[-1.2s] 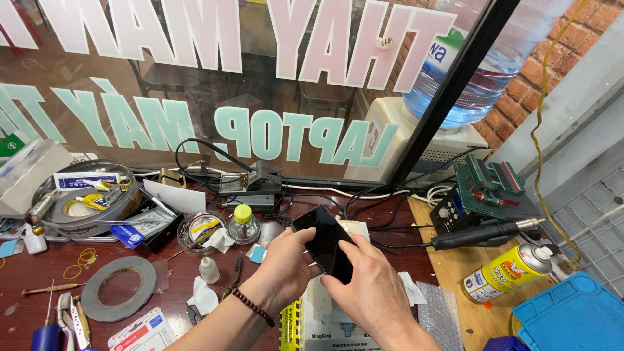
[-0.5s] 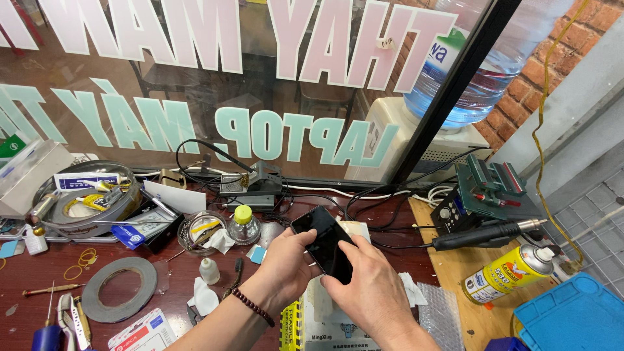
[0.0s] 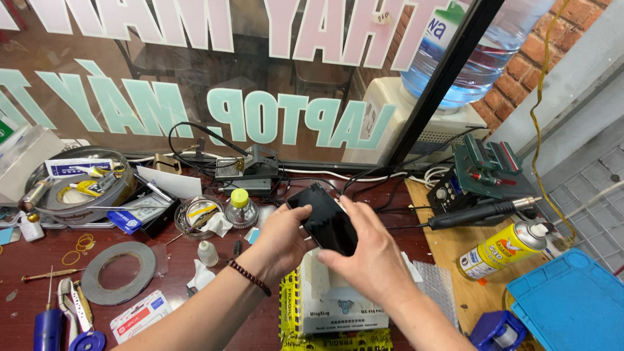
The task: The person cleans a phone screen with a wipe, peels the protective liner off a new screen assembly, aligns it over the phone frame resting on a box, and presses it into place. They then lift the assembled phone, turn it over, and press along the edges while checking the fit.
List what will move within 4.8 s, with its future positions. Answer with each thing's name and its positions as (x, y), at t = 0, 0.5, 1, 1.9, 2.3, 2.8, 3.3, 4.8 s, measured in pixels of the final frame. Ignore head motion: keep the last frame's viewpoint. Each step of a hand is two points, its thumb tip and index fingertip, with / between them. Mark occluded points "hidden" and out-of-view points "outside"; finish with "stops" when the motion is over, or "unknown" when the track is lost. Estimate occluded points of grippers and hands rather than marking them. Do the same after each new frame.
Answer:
black smartphone: (325, 218) (325, 226) (324, 229) (321, 229) (321, 228) (322, 229) (322, 229) (314, 229)
left hand: (308, 208)/(311, 199) (302, 204)/(308, 199) (301, 207)/(303, 202) (297, 207)/(302, 201) (298, 207)/(302, 200) (302, 210)/(304, 204) (302, 213)/(301, 204) (290, 212)/(292, 203)
right hand: (324, 255)/(346, 199) (369, 243)/(366, 236) (364, 248)/(362, 238) (366, 243)/(355, 240) (362, 247)/(354, 238) (363, 248)/(356, 238) (362, 249)/(355, 239) (515, 204)/(498, 168)

